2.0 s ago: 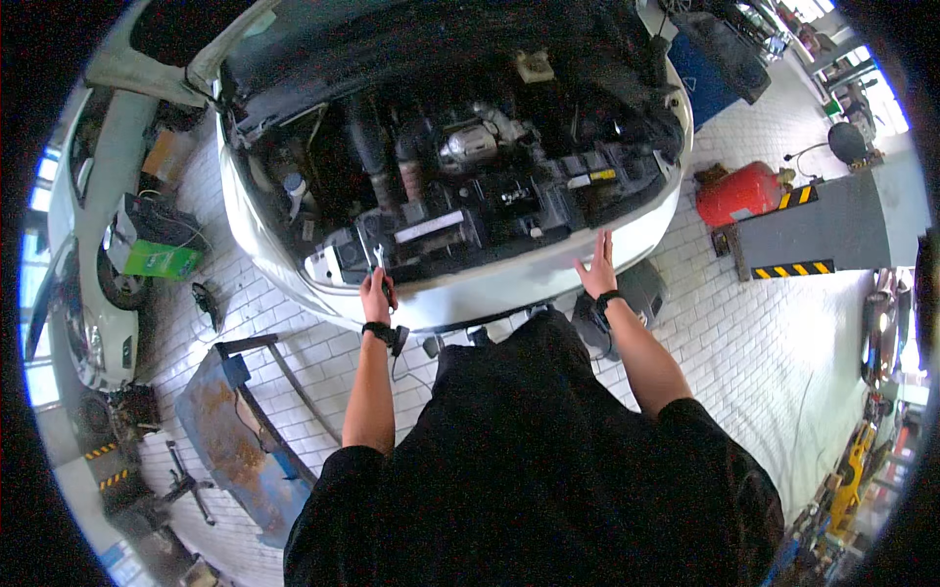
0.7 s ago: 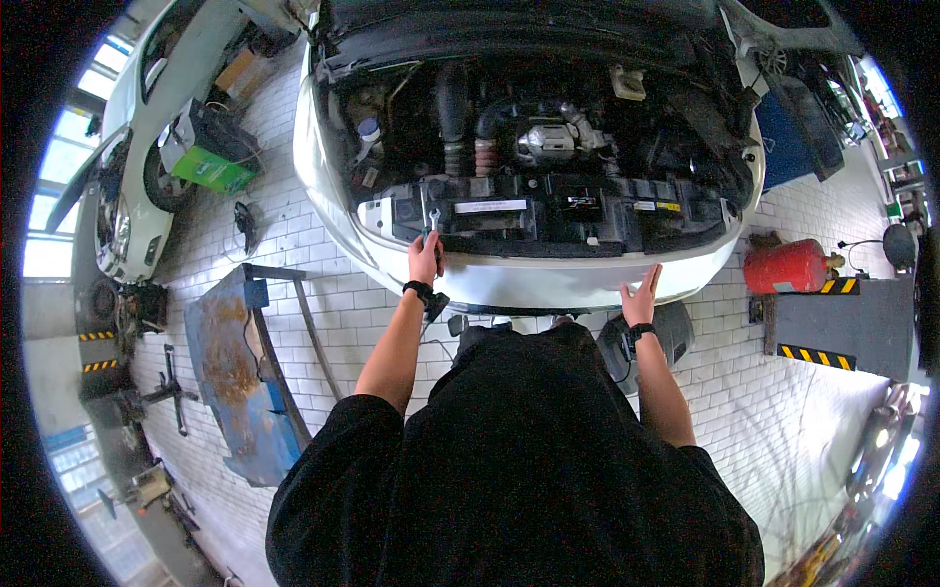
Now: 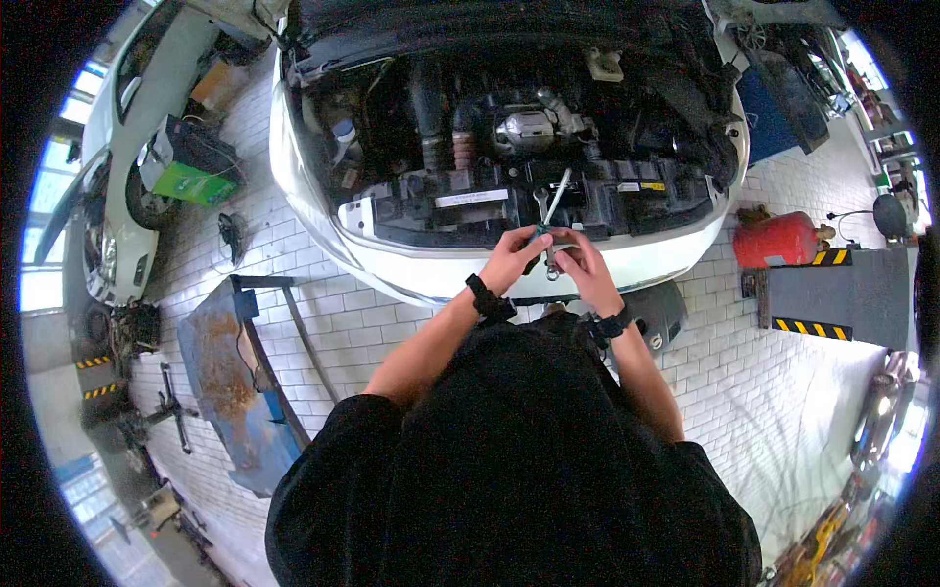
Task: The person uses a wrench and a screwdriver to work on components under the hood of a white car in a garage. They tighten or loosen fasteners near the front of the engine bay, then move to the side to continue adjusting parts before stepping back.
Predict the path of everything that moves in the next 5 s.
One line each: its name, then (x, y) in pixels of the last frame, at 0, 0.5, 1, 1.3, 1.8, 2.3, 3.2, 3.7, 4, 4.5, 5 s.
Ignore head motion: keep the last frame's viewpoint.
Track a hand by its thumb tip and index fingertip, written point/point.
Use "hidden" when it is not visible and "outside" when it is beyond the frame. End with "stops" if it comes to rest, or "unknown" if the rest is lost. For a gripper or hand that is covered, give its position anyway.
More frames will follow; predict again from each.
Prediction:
silver combination wrench: (546, 232) (541, 229) (545, 196) (528, 198) (425, 227) (411, 225) (411, 225) (424, 253) stops
green and black handled screwdriver: (546, 222) (544, 224) (551, 210) (552, 214) (644, 232) (592, 219) (604, 192) (584, 206) (581, 197) stops
left hand: (547, 237)/(553, 244) (548, 240)/(558, 234) (557, 228)/(562, 207) (542, 213)/(547, 200) (427, 236)/(421, 223) (416, 233)/(408, 244) (416, 234)/(411, 242) (438, 258)/(438, 271) (433, 251)/(432, 268) stops
right hand: (558, 256)/(559, 234) (559, 255)/(575, 237) (554, 259)/(549, 243) (580, 251)/(574, 238) (665, 249)/(662, 244) (600, 220)/(604, 213) (604, 191)/(607, 181) (589, 207)/(589, 198) (581, 198)/(591, 195) (584, 206)/(589, 190) (575, 196)/(586, 192)

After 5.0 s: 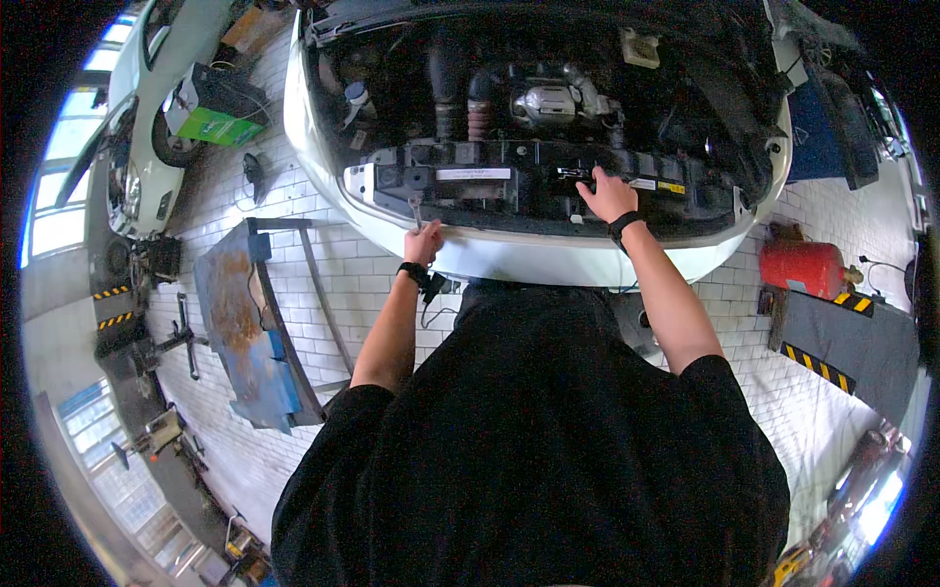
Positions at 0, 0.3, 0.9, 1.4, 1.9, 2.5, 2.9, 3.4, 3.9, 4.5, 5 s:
green and black handled screwdriver: (587, 181) (590, 181) (599, 176) (641, 196) (608, 182) (591, 176) stops
right hand: (584, 185)/(599, 182) (586, 189)/(598, 179) (598, 183)/(610, 172) (646, 198)/(661, 197) (611, 186)/(623, 179) (594, 183)/(601, 168) (590, 171)/(604, 159) stops

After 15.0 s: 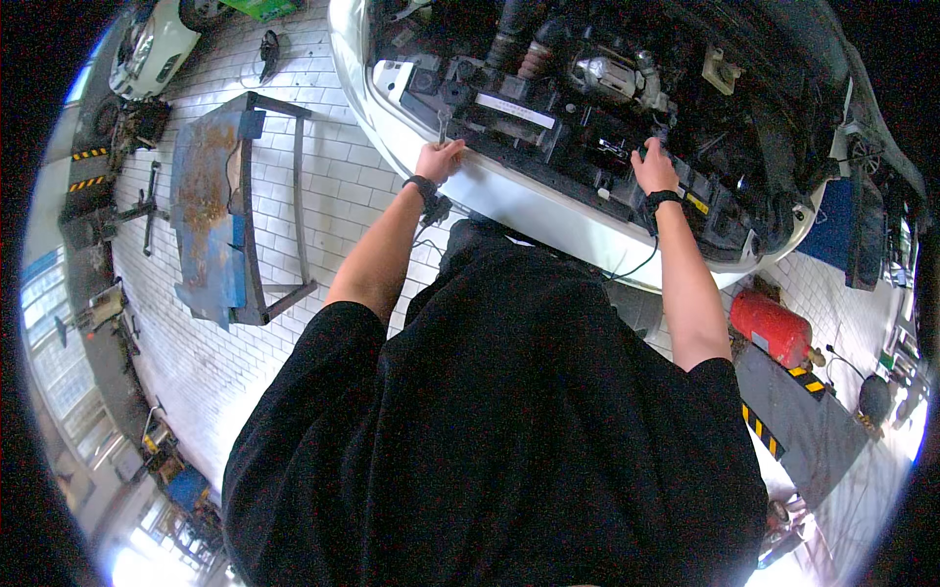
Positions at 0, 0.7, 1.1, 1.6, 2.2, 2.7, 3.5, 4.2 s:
green and black handled screwdriver: (637, 153) (635, 151) (631, 155) (632, 154) (638, 161) (645, 198) (599, 143) (602, 139)
right hand: (634, 151)/(652, 143) (634, 150)/(648, 142) (630, 153)/(645, 143) (628, 151)/(646, 146) (635, 162)/(647, 157) (654, 204)/(662, 199) (599, 146)/(605, 138) (598, 135)/(612, 128)

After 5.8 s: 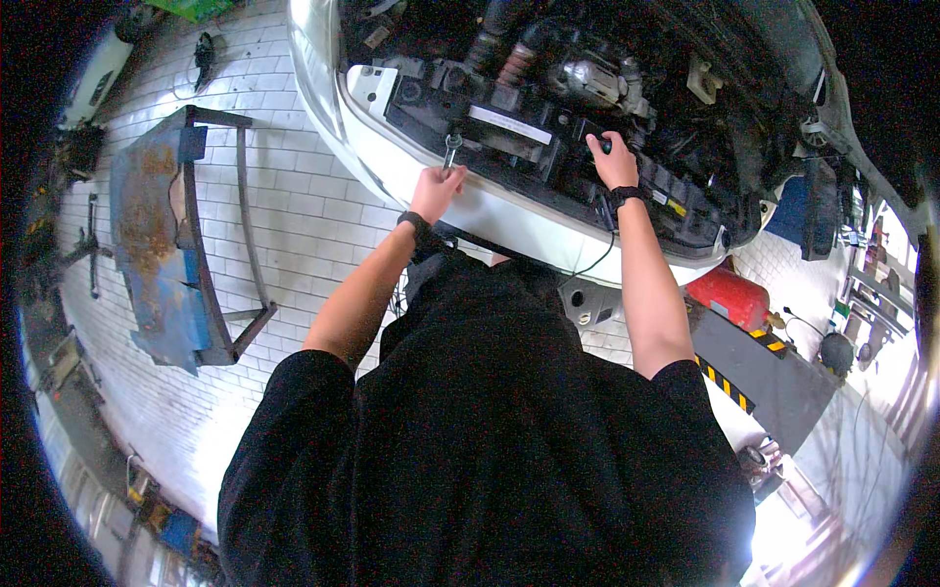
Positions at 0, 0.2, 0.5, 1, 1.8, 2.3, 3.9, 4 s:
silver combination wrench: (449, 157) (449, 157) (450, 160) (439, 154) (416, 154) (412, 153) (445, 200) (446, 201)
green and black handled screwdriver: (601, 147) (598, 148) (599, 150) (595, 138) (578, 133) (683, 238) (689, 297) (693, 299)
left hand: (463, 168)/(457, 189) (463, 167)/(457, 189) (463, 170)/(457, 192) (459, 163)/(450, 185) (437, 159)/(430, 173) (430, 152)/(421, 170) (453, 214)/(442, 233) (457, 212)/(446, 231)
right hand: (593, 139)/(606, 136) (591, 143)/(606, 139) (591, 143)/(608, 139) (589, 131)/(604, 136) (578, 137)/(590, 134) (694, 245)/(699, 240) (708, 316)/(698, 313) (711, 318)/(701, 316)

